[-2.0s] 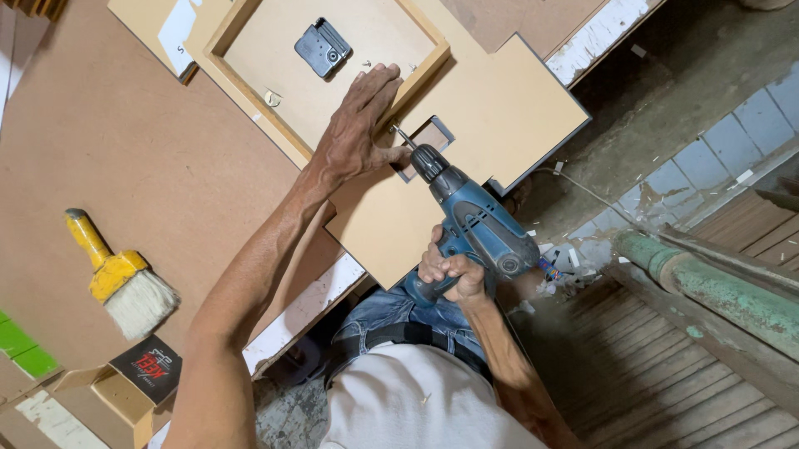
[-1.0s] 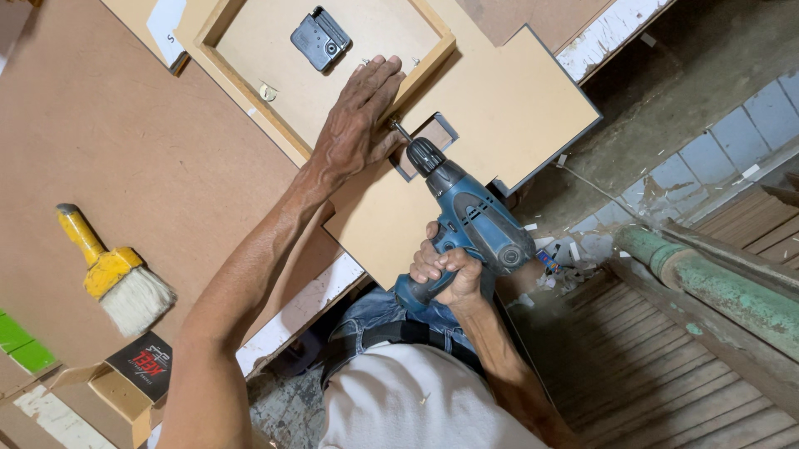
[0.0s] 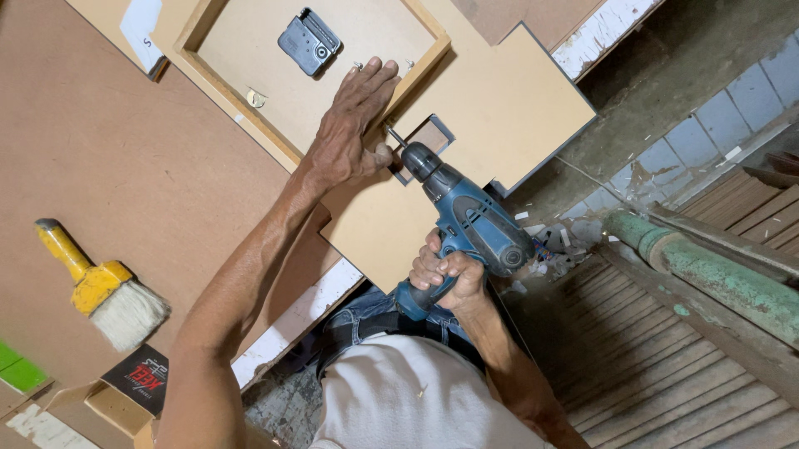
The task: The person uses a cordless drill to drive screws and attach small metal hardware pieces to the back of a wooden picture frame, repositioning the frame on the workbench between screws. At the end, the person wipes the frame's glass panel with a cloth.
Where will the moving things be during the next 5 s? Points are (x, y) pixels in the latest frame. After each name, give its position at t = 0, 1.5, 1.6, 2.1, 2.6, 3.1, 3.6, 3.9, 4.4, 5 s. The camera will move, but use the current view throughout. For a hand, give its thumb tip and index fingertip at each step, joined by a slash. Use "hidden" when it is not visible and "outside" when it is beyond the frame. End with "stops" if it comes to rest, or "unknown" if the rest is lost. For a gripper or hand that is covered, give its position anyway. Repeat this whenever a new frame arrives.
blue power drill: (476, 222) (503, 243) (539, 261) (740, 259) outside (744, 144) (735, 160) (733, 158) (729, 158) (730, 190)
wooden frame with clock mechanism: (315, 47) (313, 43) (308, 38) (306, 32) (330, 73) stops
small metal screw: (411, 62) (411, 62) (411, 62) (411, 62) (411, 62) (411, 62) (411, 62) (411, 62) (401, 51) (390, 36)
left hand: (390, 137)/(395, 78) (387, 134)/(399, 69) (386, 130)/(394, 75) (314, 191)/(297, 153) (453, 180)/(411, 146) (404, 60)/(382, 35) outside (379, 15)/outside outside (377, 36)/(372, 27)
right hand: (447, 267)/(437, 248) (458, 283)/(445, 248) (487, 296)/(475, 253) (634, 290)/(642, 235) (699, 220)/(697, 161) (646, 204)/(639, 139) (637, 212)/(642, 146) (638, 207)/(643, 145) (640, 212)/(643, 150) (628, 242)/(631, 178)

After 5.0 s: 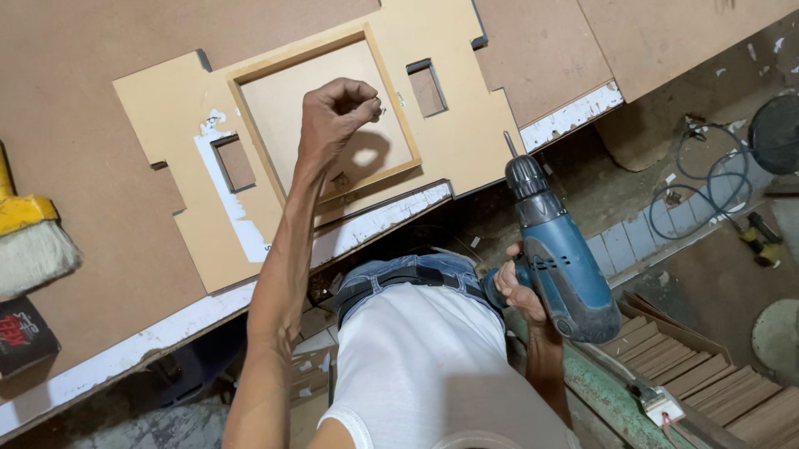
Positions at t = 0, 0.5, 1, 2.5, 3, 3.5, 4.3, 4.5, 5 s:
blue power drill: (562, 264) (485, 264) (483, 268) (538, 257) (489, 308) (450, 339) (452, 348) (440, 338) (404, 313)
wooden frame with clock mechanism: (325, 122) (325, 122) (325, 122) (339, 120) (334, 122) (332, 120) (336, 105) (333, 115) (321, 124)
small metal screw: (380, 110) (374, 159) (376, 164) (433, 145) (415, 193) (409, 225) (416, 250) (397, 238) (362, 215)
left hand: (372, 106)/(371, 99) (370, 156)/(377, 154) (373, 160)/(381, 156) (348, 240)/(280, 180) (367, 234)/(372, 157) (363, 216)/(342, 187) (355, 187)/(350, 157) (367, 217)/(372, 160) (359, 237)/(375, 167)
right hand: (503, 288)/(511, 246) (447, 301)/(448, 259) (441, 309)/(442, 265) (488, 301)/(483, 255) (445, 349)/(441, 307) (406, 365)/(414, 327) (413, 376)/(424, 336) (398, 359)/(406, 323) (368, 334)/(370, 306)

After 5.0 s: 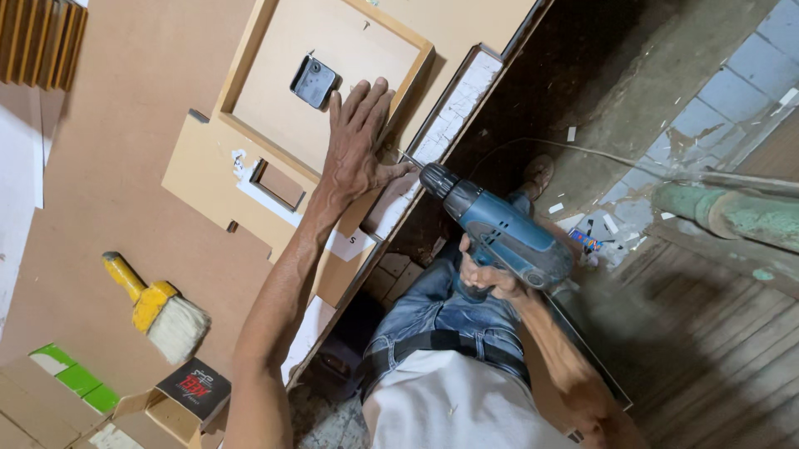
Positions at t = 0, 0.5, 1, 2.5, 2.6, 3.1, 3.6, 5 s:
blue power drill: (506, 237) (488, 228) (484, 227) (488, 222) (489, 222) (485, 220) (484, 224) (665, 170)
small metal screw: (366, 24) (366, 24) (366, 24) (366, 24) (366, 24) (366, 24) (366, 24) (311, 44)
left hand: (416, 179)/(390, 92) (416, 170)/(391, 97) (407, 160)/(390, 97) (416, 173)/(396, 99) (413, 164)/(395, 97) (417, 166)/(396, 96) (402, 169)/(395, 97) (319, 62)/(317, 52)
right hand: (474, 276)/(464, 245) (457, 269)/(446, 240) (455, 263)/(440, 238) (460, 261)/(451, 246) (460, 263)/(451, 248) (456, 257)/(449, 246) (460, 255)/(453, 233) (602, 235)/(589, 186)

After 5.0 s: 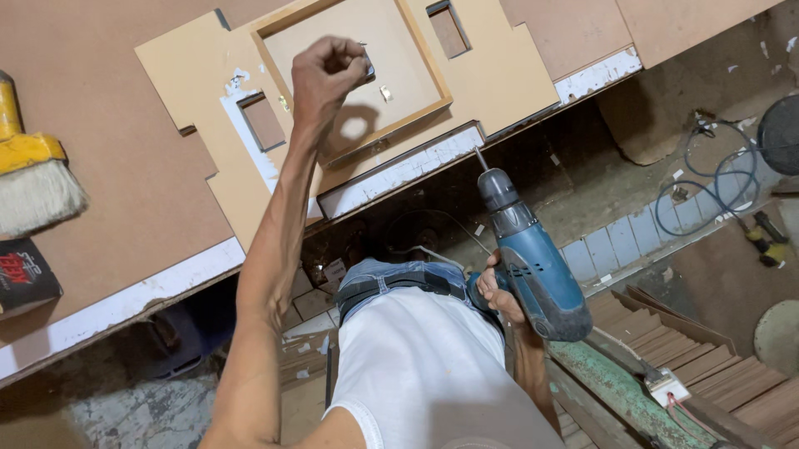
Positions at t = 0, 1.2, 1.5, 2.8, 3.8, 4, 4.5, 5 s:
blue power drill: (537, 268) (483, 284) (486, 287) (494, 307) (479, 308) (480, 308) (492, 322) (564, 322)
brass hanger plate: (385, 94) (385, 94) (385, 94) (385, 94) (388, 100) (388, 101) (366, 144) (394, 135)
small metal screw: (363, 45) (392, 174) (400, 176) (437, 176) (438, 178) (439, 179) (465, 173) (513, 188)
left hand: (360, 60)/(362, 53) (382, 167)/(398, 169) (392, 168)/(405, 170) (411, 160)/(440, 174) (384, 102)/(379, 102) (386, 99)/(379, 97) (357, 146)/(361, 138) (395, 133)/(390, 127)
right hand: (485, 293)/(490, 258) (441, 317)/(446, 280) (442, 321)/(448, 281) (447, 328)/(458, 293) (439, 324)/(447, 295) (433, 332)/(443, 298) (433, 336)/(453, 297) (512, 342)/(518, 305)

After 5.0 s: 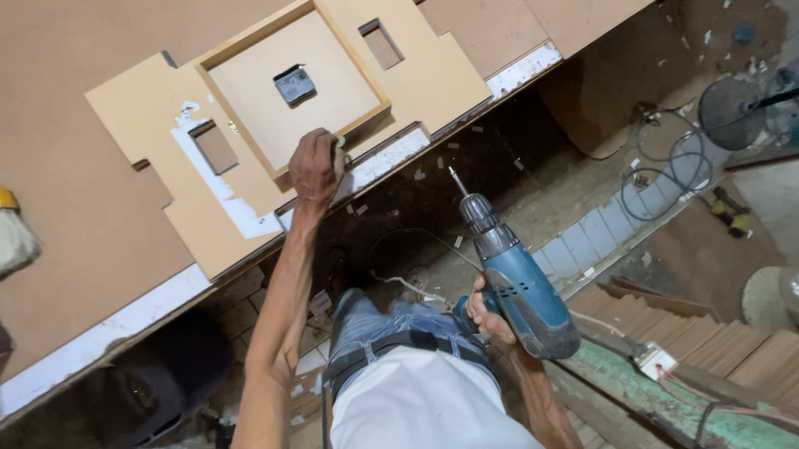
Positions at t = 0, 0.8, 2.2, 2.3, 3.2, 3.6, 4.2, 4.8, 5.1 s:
blue power drill: (522, 289) (523, 273) (401, 257) (396, 256) (386, 256) (384, 257) (386, 260) (393, 255) (395, 254)
brass hanger plate: (340, 142) (337, 148) (323, 157) (322, 157) (323, 159) (323, 159) (330, 156) stops
small metal screw: (451, 168) (454, 163) (332, 168) (327, 166) (316, 166) (315, 168) (321, 174) hidden hidden
left hand: (342, 142)/(335, 136) (334, 153)/(329, 145) (318, 164)/(316, 155) (317, 164)/(315, 156) (318, 167)/(316, 159) (319, 168)/(316, 159) (326, 158)/(325, 156) (331, 158)/(328, 152) (335, 161)/(329, 154)
right hand: (476, 318)/(478, 282) (476, 296)/(479, 265) (375, 271)/(384, 271) (373, 273)/(380, 271) (363, 277)/(366, 269) (362, 279)/(364, 269) (364, 270)/(366, 257) (370, 261)/(369, 246) (368, 260)/(368, 242)

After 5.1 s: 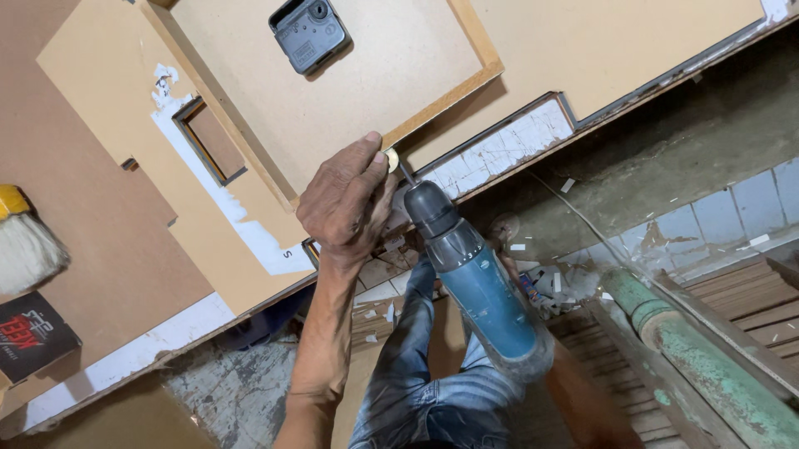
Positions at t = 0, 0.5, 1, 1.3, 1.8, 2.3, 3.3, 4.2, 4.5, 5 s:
blue power drill: (487, 294) (519, 288) outside outside outside outside outside outside outside outside
brass hanger plate: (391, 160) (391, 156) (402, 135) (404, 127) (391, 137) stops
small metal screw: hidden hidden hidden hidden hidden hidden (484, 257) (515, 304) (514, 309) (541, 339)
left hand: (396, 164)/(384, 157) (393, 159)/(381, 146) (386, 134)/(399, 103) (387, 126)/(399, 88) (325, 30)/outside outside (460, 250)/(486, 238) (500, 301)/(521, 287) (500, 307)/(517, 295) (528, 339)/(545, 326)
right hand: (445, 297)/(446, 267) (474, 307)/(477, 273) outside outside outside/(716, 415) outside/(698, 400) outside outside/(542, 396) outside outside

